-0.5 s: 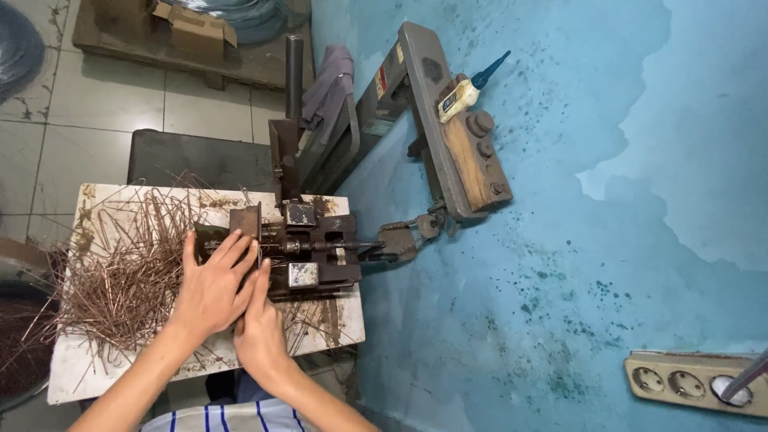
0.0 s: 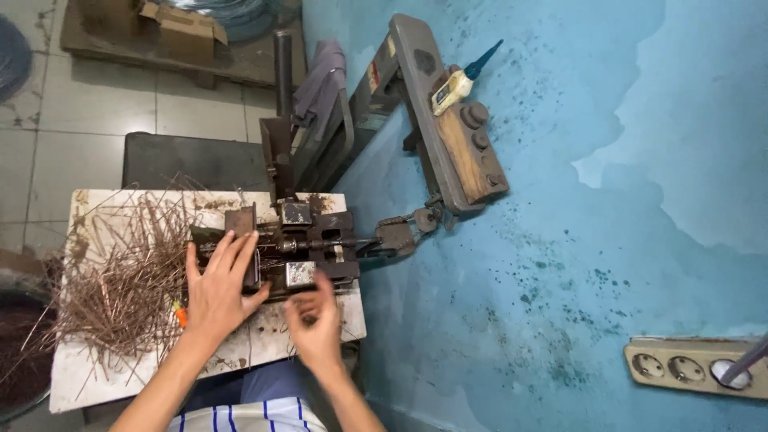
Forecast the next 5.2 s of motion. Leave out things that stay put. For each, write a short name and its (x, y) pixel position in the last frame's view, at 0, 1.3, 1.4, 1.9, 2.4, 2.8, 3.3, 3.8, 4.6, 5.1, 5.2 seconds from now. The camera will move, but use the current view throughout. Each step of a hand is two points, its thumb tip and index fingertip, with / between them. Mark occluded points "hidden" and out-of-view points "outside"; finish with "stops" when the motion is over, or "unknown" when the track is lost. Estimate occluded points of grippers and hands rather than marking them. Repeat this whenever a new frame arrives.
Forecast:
left hand: (274, 287)/(255, 232) (272, 290)/(267, 243) (269, 291)/(267, 246) (271, 292)/(267, 247) (273, 291)/(267, 243) (291, 298)/(252, 221) (302, 274)/(251, 217) (301, 278)/(251, 219) (301, 278)/(251, 218) (268, 181)/(244, 175) (256, 154)/(259, 166)
right hand: (287, 304)/(314, 272) (369, 230)/(383, 242) (370, 229)/(384, 241) (369, 231)/(374, 246) (371, 231)/(367, 253) (358, 226)/(369, 237) (352, 228)/(358, 231) (343, 235)/(367, 237) (340, 237)/(366, 242) stops

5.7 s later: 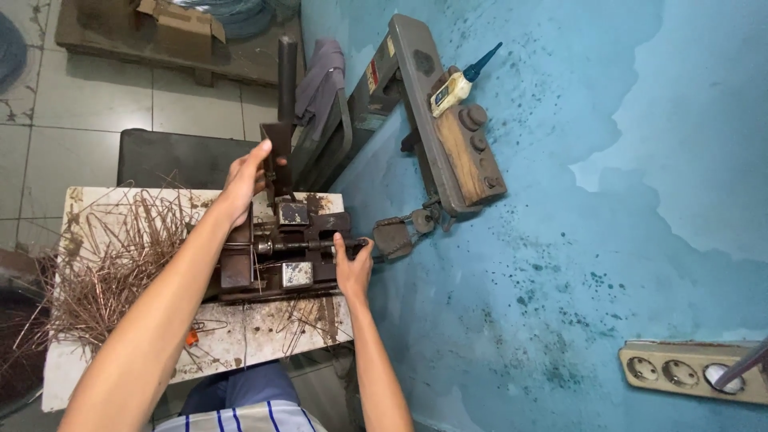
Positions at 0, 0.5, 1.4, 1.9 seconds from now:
hinged metal clamp lever with a round handle: (283, 124) (312, 251) (302, 270) (303, 269)
metal shaft with a crank handle: (354, 242) (355, 244) (357, 245) (370, 249)
left hand: (277, 140)/(283, 152) (284, 280)/(299, 219) (335, 363)/(317, 349) (330, 347)/(316, 346)
right hand: (342, 234)/(355, 242) (339, 235)/(355, 244) (341, 295)/(356, 262) (406, 291)/(409, 286)

